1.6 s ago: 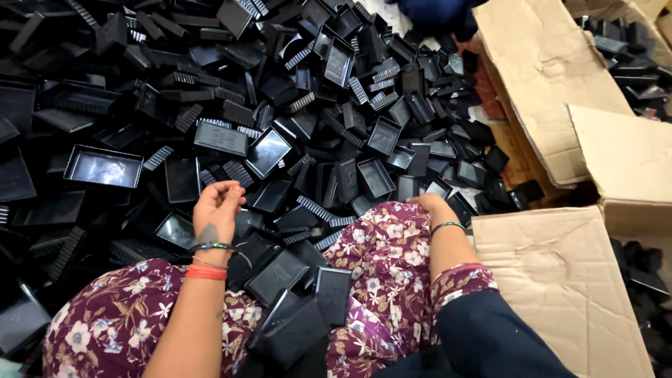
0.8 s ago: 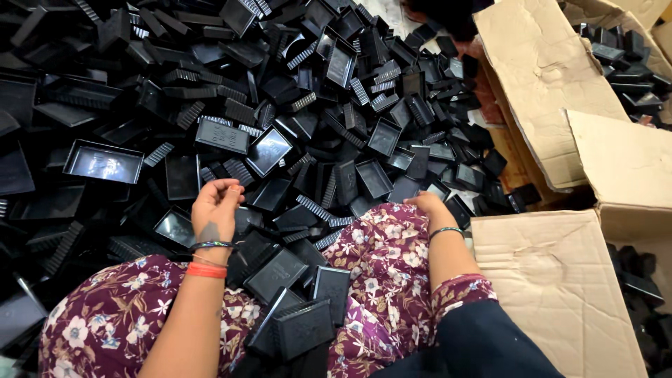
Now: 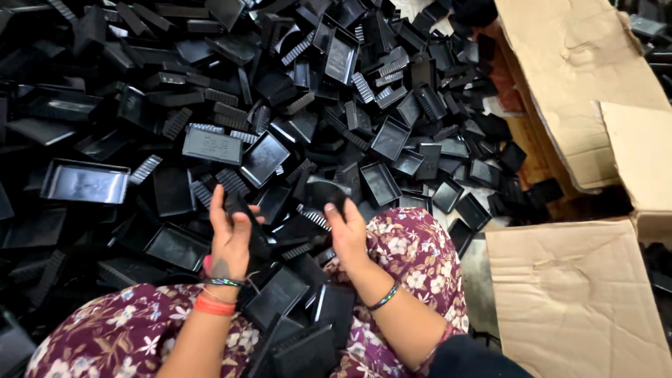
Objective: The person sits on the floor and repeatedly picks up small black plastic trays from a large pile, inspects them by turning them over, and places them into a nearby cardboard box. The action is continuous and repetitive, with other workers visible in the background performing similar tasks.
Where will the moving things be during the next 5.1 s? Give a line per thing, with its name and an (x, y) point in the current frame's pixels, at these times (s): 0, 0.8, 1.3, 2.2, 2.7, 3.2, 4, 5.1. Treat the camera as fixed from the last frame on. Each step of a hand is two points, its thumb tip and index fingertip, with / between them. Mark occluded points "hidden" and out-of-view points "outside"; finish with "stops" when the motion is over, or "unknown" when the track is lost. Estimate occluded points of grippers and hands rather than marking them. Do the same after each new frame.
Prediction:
black plastic tray: (328, 192) (294, 225) (300, 226) hidden hidden hidden hidden hidden
black plastic tray: (245, 223) (270, 214) (287, 227) hidden hidden hidden hidden hidden
black plastic tray: hidden hidden hidden hidden (256, 56) (259, 54) (202, 194) (228, 248)
left hand: (248, 215)/(228, 186) (273, 224)/(266, 197) (298, 239)/(291, 203) (275, 182)/(268, 157) (243, 168)/(230, 155) (284, 194)/(256, 158) (150, 179)/(105, 160) (105, 194)/(99, 169)
right hand: (324, 205)/(323, 204) (296, 244)/(290, 214) (302, 238)/(297, 217) (325, 158)/(324, 145) (260, 82)/(279, 54) (272, 81)/(281, 59) (238, 188)/(220, 164) (264, 289)/(240, 255)

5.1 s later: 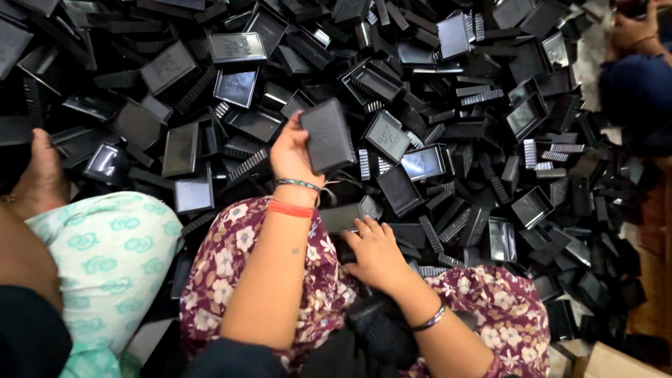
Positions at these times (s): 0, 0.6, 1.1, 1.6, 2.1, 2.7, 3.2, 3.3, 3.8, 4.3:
black plastic tray: (342, 218) (341, 210) (403, 181) (411, 176) (412, 176) (413, 188) hidden hidden hidden hidden
black ribbed plastic lid: (328, 136) (303, 133) (385, 179) (387, 178) (389, 180) (404, 197) hidden hidden hidden hidden
black embossed plastic lid: (387, 136) (387, 136) (387, 136) (387, 136) (387, 136) (387, 136) (387, 136) (387, 136) (387, 136) (372, 150)
left hand: (299, 128)/(302, 108) (274, 116)/(307, 109) (393, 173)/(388, 139) (386, 182)/(391, 139) (388, 185)/(390, 137) (406, 215)/(406, 178) (345, 178)/(345, 171) (344, 171)/(341, 167) (396, 217)/(406, 210) (351, 161)/(365, 131)
right hand: (349, 268)/(346, 229) (341, 225)/(339, 198) (405, 184)/(404, 164) (422, 184)/(419, 163) (425, 185)/(421, 164) (458, 183)/(447, 181) (424, 264)/(414, 258) (420, 273)/(406, 255) (430, 236)/(402, 222) (428, 232)/(413, 219)

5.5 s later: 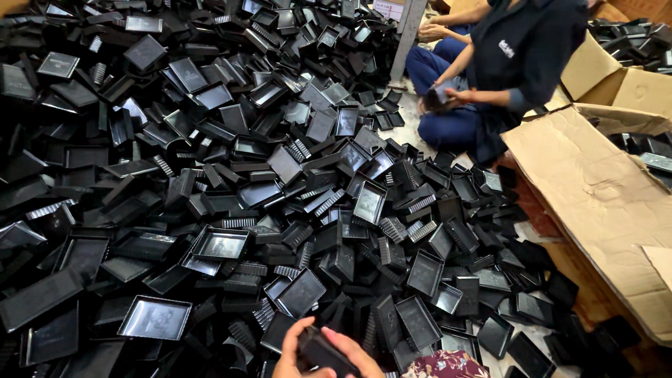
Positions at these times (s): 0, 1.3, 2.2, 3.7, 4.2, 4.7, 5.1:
black plastic tray: (331, 352) (363, 340) hidden hidden hidden hidden hidden
black embossed plastic lid: (318, 355) (357, 359) hidden hidden hidden hidden hidden
black plastic tray: hidden hidden (313, 281) (326, 296) (319, 317) (315, 343) (319, 377)
black ribbed plastic lid: hidden hidden hidden (308, 311) (294, 312) (319, 329) (326, 366)
left hand: (332, 371)/(311, 315) (354, 361)/(341, 326) (249, 290)/(243, 284) (315, 318)/(310, 289) (301, 331)/(290, 279) (306, 315)/(292, 312) (314, 323)/(303, 339)
right hand: (342, 374)/(332, 338) (402, 311)/(377, 322) (326, 261)/(329, 254) (328, 316)/(330, 297) (331, 330)/(325, 305) (325, 358)/(325, 325) outside

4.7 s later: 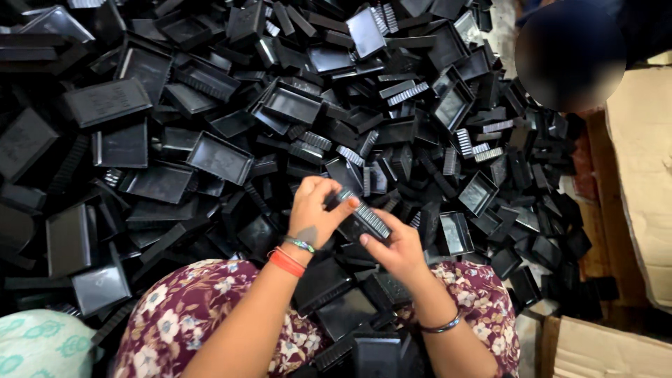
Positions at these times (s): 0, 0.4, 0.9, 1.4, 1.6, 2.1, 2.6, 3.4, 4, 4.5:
black plastic tray: (357, 224) (354, 252) hidden hidden hidden hidden hidden hidden hidden hidden
black ribbed plastic lid: (363, 213) (362, 245) hidden hidden hidden hidden hidden hidden hidden hidden
black plastic tray: hidden hidden hidden hidden hidden hidden hidden (384, 59) (378, 174) (417, 166)
left hand: (357, 198)/(340, 191) (360, 207)/(341, 218) (340, 206)/(341, 200) (339, 233)/(349, 203) (346, 232)/(351, 203) (364, 234)/(362, 211) (380, 230)/(380, 221) (390, 241)/(382, 221) (352, 172)/(359, 173) (340, 160)/(337, 158)
right hand: (363, 238)/(367, 212) (370, 274)/(361, 258) (399, 230)/(409, 215) (390, 222)/(393, 209) (394, 208)/(398, 199) (357, 104)/(349, 63) (358, 110)/(351, 51) (401, 72)/(401, 52) (374, 212)/(382, 169) (436, 178)/(453, 162)

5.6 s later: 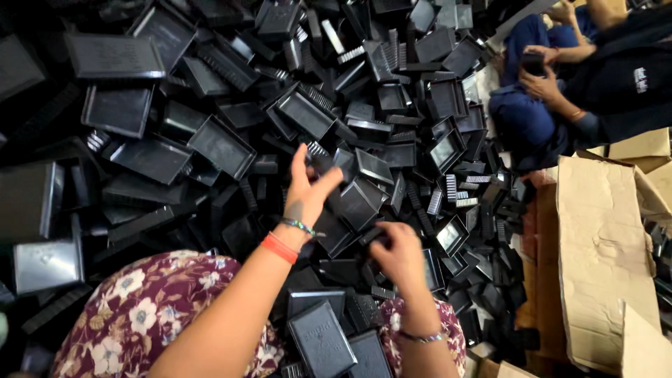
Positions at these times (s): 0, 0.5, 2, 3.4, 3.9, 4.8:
black plastic tray: (374, 239) (369, 224) (344, 239) hidden hidden hidden
black plastic lid: (328, 168) (351, 213) (333, 238) hidden hidden hidden
black plastic tray: hidden hidden hidden (336, 201) (331, 196) (333, 229)
black plastic lid: hidden hidden hidden (303, 214) (303, 199) (324, 224)
left hand: (334, 173)/(311, 150) (352, 216)/(352, 181) (343, 255)/(345, 216) (295, 190)/(308, 177) (313, 235)/(307, 179) (332, 248)/(335, 202)
right hand: (373, 245)/(379, 223) (378, 246)/(378, 225) (350, 255)/(346, 236) (356, 225)/(362, 219) (313, 230)/(330, 192) (338, 242)/(338, 222)

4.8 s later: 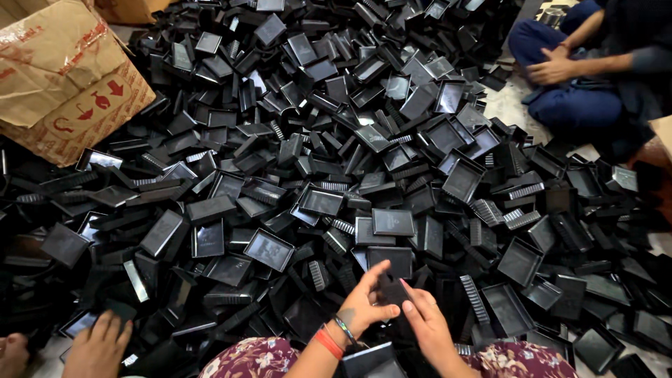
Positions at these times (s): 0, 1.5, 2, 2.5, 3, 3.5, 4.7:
black plastic tray: (391, 260) (391, 260) (391, 260) (395, 266) (412, 249) (427, 268) (410, 289)
black plastic lid: hidden hidden (338, 240) (343, 242) (356, 249) (362, 253) (406, 305)
left hand: (396, 312)/(388, 266) (388, 299)/(383, 274) (364, 285)/(347, 265) (350, 260)/(346, 249) (373, 282)/(355, 260) (374, 278)/(355, 235) (404, 297)/(391, 278)
right hand: (407, 306)/(402, 285) (438, 293)/(462, 266) (441, 282)/(446, 277) (412, 298)/(410, 289) (426, 259)/(427, 247) (426, 288)/(436, 268) (419, 308)/(422, 294)

